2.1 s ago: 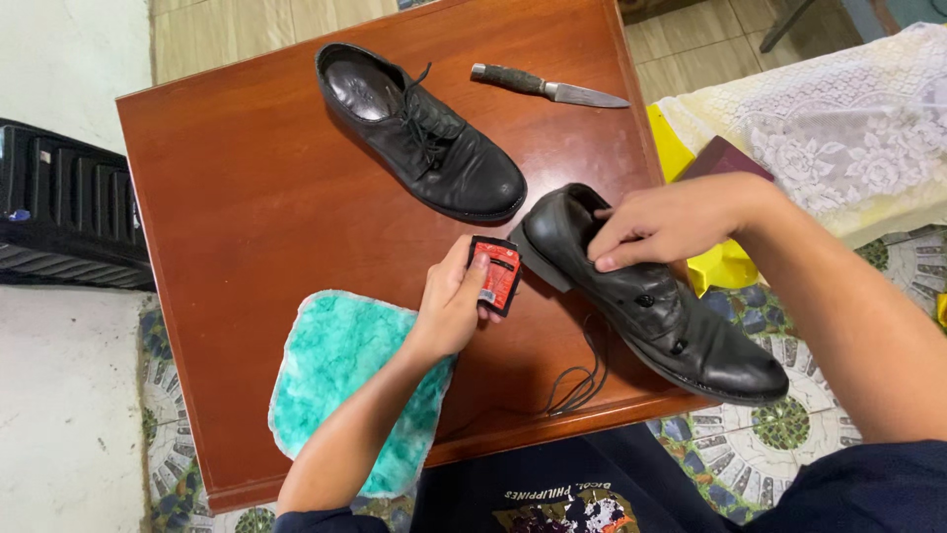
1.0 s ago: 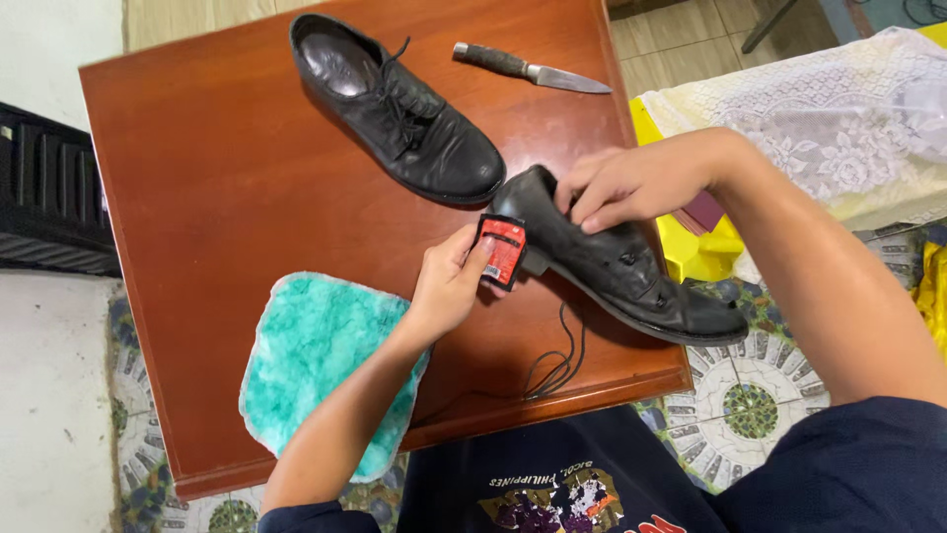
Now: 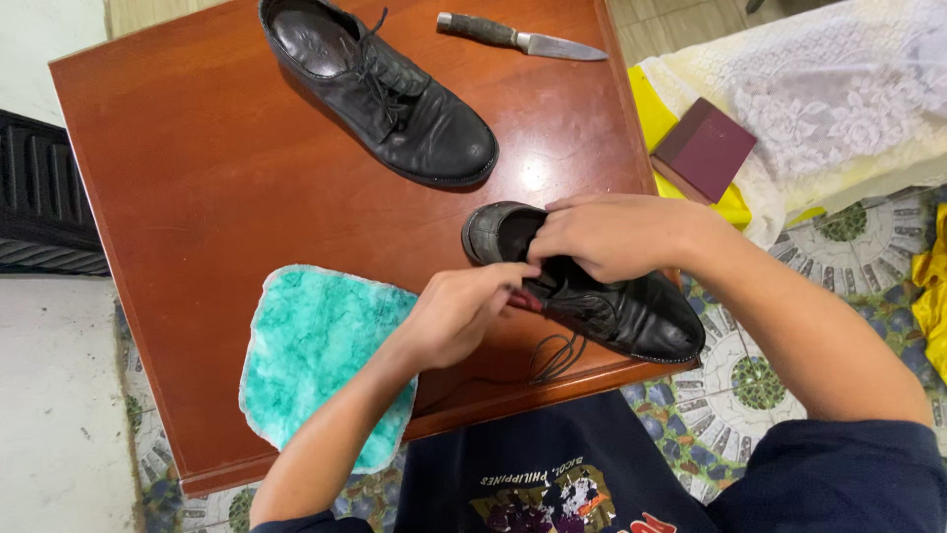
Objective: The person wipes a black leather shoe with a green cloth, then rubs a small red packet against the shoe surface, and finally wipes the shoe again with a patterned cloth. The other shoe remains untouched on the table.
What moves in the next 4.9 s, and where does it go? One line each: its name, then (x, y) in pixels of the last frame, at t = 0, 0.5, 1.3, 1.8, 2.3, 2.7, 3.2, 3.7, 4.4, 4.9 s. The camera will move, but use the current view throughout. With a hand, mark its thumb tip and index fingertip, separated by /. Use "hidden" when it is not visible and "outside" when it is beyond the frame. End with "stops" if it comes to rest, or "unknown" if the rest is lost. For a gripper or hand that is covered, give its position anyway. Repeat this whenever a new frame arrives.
black leather shoe with loose lace: (584, 289) (538, 272) (526, 269) (533, 270) (524, 288) (555, 289) (557, 293) (553, 297) stops
small red and black packet: (522, 299) (496, 201) (508, 180) (502, 185) (463, 226) (504, 332) (506, 359) (493, 352) (571, 343) (561, 355)
left hand: (496, 287)/(522, 278) (484, 199)/(486, 183) (499, 172)/(492, 165) (489, 178)/(487, 168) (456, 227)/(473, 220) (482, 340)/(501, 313) (487, 373)/(503, 337) (471, 368)/(488, 335) (555, 356)/(569, 343) (563, 370)/(565, 373)
right hand: (581, 269)/(547, 268) (581, 273)/(564, 247) (580, 336)/(576, 321) (564, 253)/(578, 259) (554, 278)/(549, 271) (544, 291)/(544, 283) (564, 286)/(565, 284) (568, 290)/(562, 288) (599, 370)/(587, 342) (585, 361)/(573, 360)

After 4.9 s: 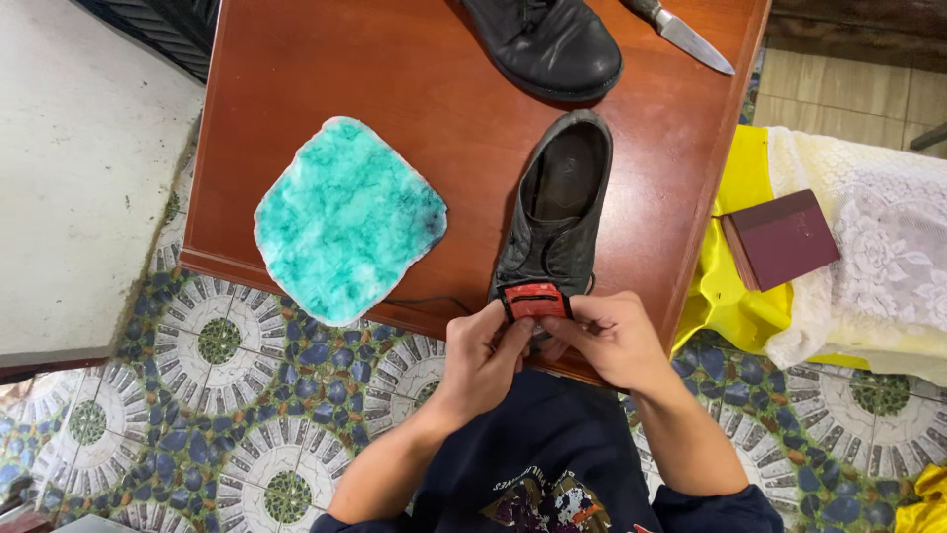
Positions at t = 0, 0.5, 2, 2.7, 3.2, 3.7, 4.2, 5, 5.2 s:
black leather shoe with loose lace: (552, 230) (552, 230) (552, 230) (554, 233) (556, 231) (570, 237) (580, 230) (598, 222) (601, 224)
small red and black packet: (534, 306) (528, 323) (495, 311) (518, 271) (534, 251) (418, 173) (440, 154) (452, 160) (452, 160)
left hand: (529, 318)/(529, 323) (525, 335)/(527, 333) (511, 314)/(513, 315) (522, 283)/(500, 291) (526, 259)/(503, 265) (430, 179)/(432, 173) (451, 162)/(451, 146) (600, 270)/(616, 244) (605, 260)/(619, 243)
right hand: (552, 323)/(543, 318) (538, 349)/(535, 326) (566, 301)/(569, 262) (585, 268)/(594, 244) (589, 264)/(598, 243) (612, 230)/(626, 220) (655, 206)/(645, 199) (668, 202)/(651, 196) (658, 203)/(642, 194)

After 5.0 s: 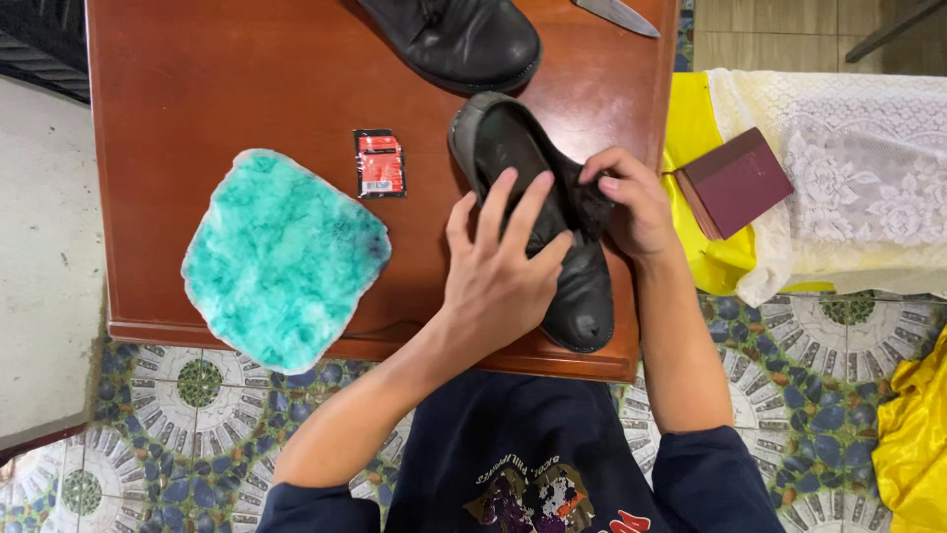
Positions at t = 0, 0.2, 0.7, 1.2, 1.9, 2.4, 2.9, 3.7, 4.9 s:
black leather shoe with loose lace: (540, 222) (543, 223) (534, 218) (542, 236) (533, 246) stops
green cloth with floral patterned back: (284, 259) (284, 259) (284, 259) (292, 268) (346, 319) (371, 360) (291, 226) (250, 242) (263, 246)
left hand: (551, 271)/(562, 242) (556, 257)/(567, 237) (436, 264)/(429, 222) (389, 278)/(364, 252) (262, 326)/(272, 307) (293, 320)/(306, 282) (258, 285)/(254, 243) (186, 298)/(194, 276) (226, 311)/(229, 303)
right hand: (610, 184)/(593, 179) (601, 186)/(584, 179) (597, 183)/(588, 178) (607, 199)/(599, 193) (571, 222)/(578, 178) (332, 328)/(282, 267) (280, 165)/(290, 153) (267, 288)/(276, 274) (271, 239)/(274, 198)

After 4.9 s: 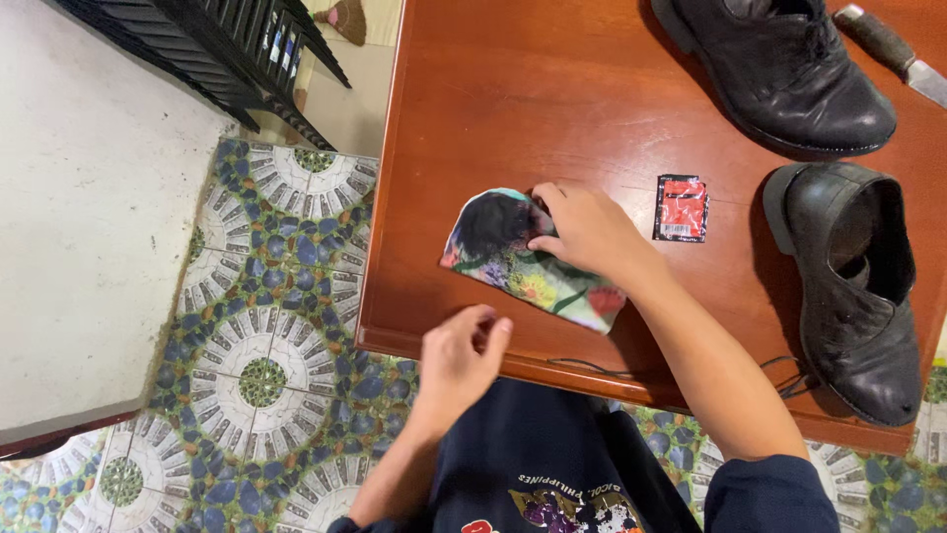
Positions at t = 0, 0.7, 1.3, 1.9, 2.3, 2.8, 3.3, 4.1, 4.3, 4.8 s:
black leather shoe with loose lace: (848, 292) (848, 292) (848, 292) (848, 292) (848, 292) (848, 292) (848, 292) (848, 292) (848, 292) (868, 283)
green cloth with floral patterned back: (530, 255) (560, 178) (556, 295) (518, 285) (486, 299) (499, 307) (500, 318) (657, 314) (693, 315) (680, 333)
left hand: (503, 319)/(491, 309) (534, 212)/(529, 180) (511, 308)/(530, 304) (474, 303)/(469, 307) (453, 328)/(442, 334) (470, 327)/(426, 289) (485, 331)/(476, 286) (648, 340)/(653, 275) (679, 322)/(694, 289) (680, 357)/(670, 310)
right hand: (534, 247)/(543, 205) (605, 208)/(650, 162) (604, 302)/(606, 285) (562, 326)/(559, 298) (544, 325)/(552, 319) (539, 339)/(552, 324) (544, 330)/(562, 305) (935, 366)/outside (867, 326)/(897, 277) (863, 256)/(895, 273)

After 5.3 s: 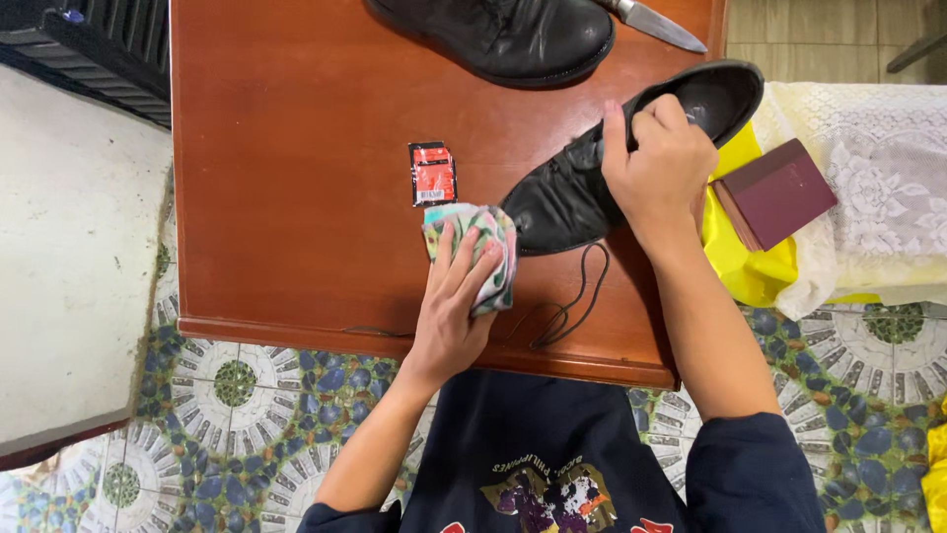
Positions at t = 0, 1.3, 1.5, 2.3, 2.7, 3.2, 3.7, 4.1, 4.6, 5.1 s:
black leather shoe with loose lace: (621, 166) (619, 176) (616, 179) (634, 173) (649, 165) (643, 166) (639, 164) (641, 161) (628, 173) (633, 167)
small red and black packet: (432, 173) (432, 173) (432, 173) (432, 173) (432, 173) (432, 173) (432, 173) (432, 173) (410, 209) (392, 238)
green cloth with floral patterned back: (472, 255) (470, 268) (470, 270) (505, 222) (532, 207) (510, 188) (520, 212) (505, 138) (445, 159) (484, 156)
left hand: (487, 301)/(493, 251) (486, 308)/(481, 259) (486, 307)/(479, 258) (525, 265)/(539, 224) (531, 248)/(547, 209) (538, 227)/(549, 187) (531, 243)/(540, 201) (520, 176)/(523, 129) (454, 197)/(458, 154) (498, 208)/(508, 158)
right hand: (614, 114)/(629, 137) (632, 130)/(647, 160) (631, 133)/(647, 166) (637, 180)/(638, 147) (636, 186)/(643, 138) (648, 176)/(641, 132) (650, 176)/(642, 135) (643, 184)/(636, 142) (628, 183)/(639, 141) (628, 181)/(641, 143)

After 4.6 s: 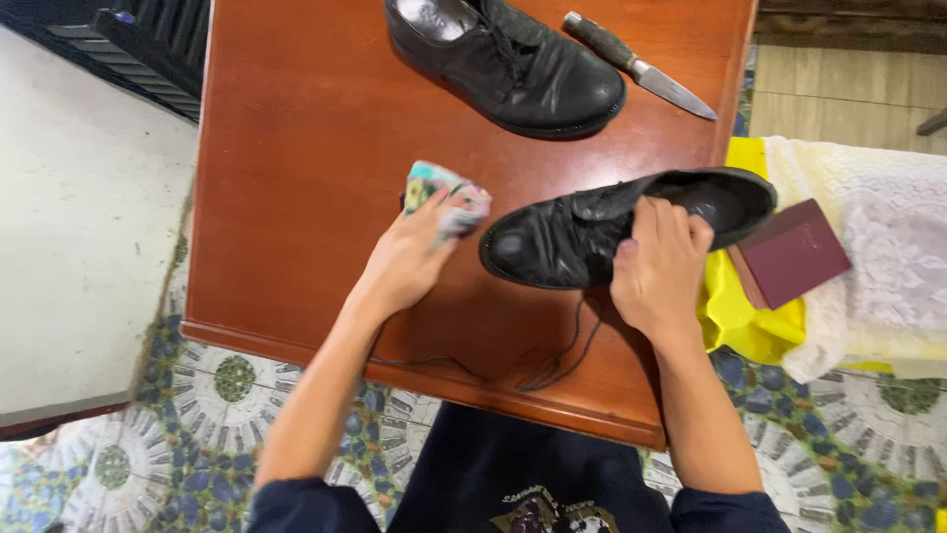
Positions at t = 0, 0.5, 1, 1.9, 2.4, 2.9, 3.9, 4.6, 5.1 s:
black leather shoe with loose lace: (621, 228) (627, 224) (625, 230) (619, 243) (619, 243) (591, 238) (602, 245) (607, 234) (601, 242)
small red and black packet: (415, 237) (393, 267) stops
green cloth with floral patterned back: (444, 201) (480, 204) (471, 274) (512, 316) (413, 247) (457, 206) (518, 227) (516, 245) (557, 219)
left hand: (451, 239)/(457, 197) (492, 254)/(503, 208) (463, 306)/(466, 265) (442, 304)/(499, 277) (382, 256)/(409, 222) (431, 211)/(459, 208) (505, 283)/(535, 242) (513, 296)/(534, 253) (535, 248)/(558, 200)
right hand: (621, 240)/(635, 198) (620, 240)/(636, 199) (616, 243)/(634, 201) (541, 329)/(559, 256) (619, 283)/(632, 271) (595, 214)/(624, 207) (613, 218)/(610, 225) (607, 211)/(605, 223) (611, 220)/(603, 228)

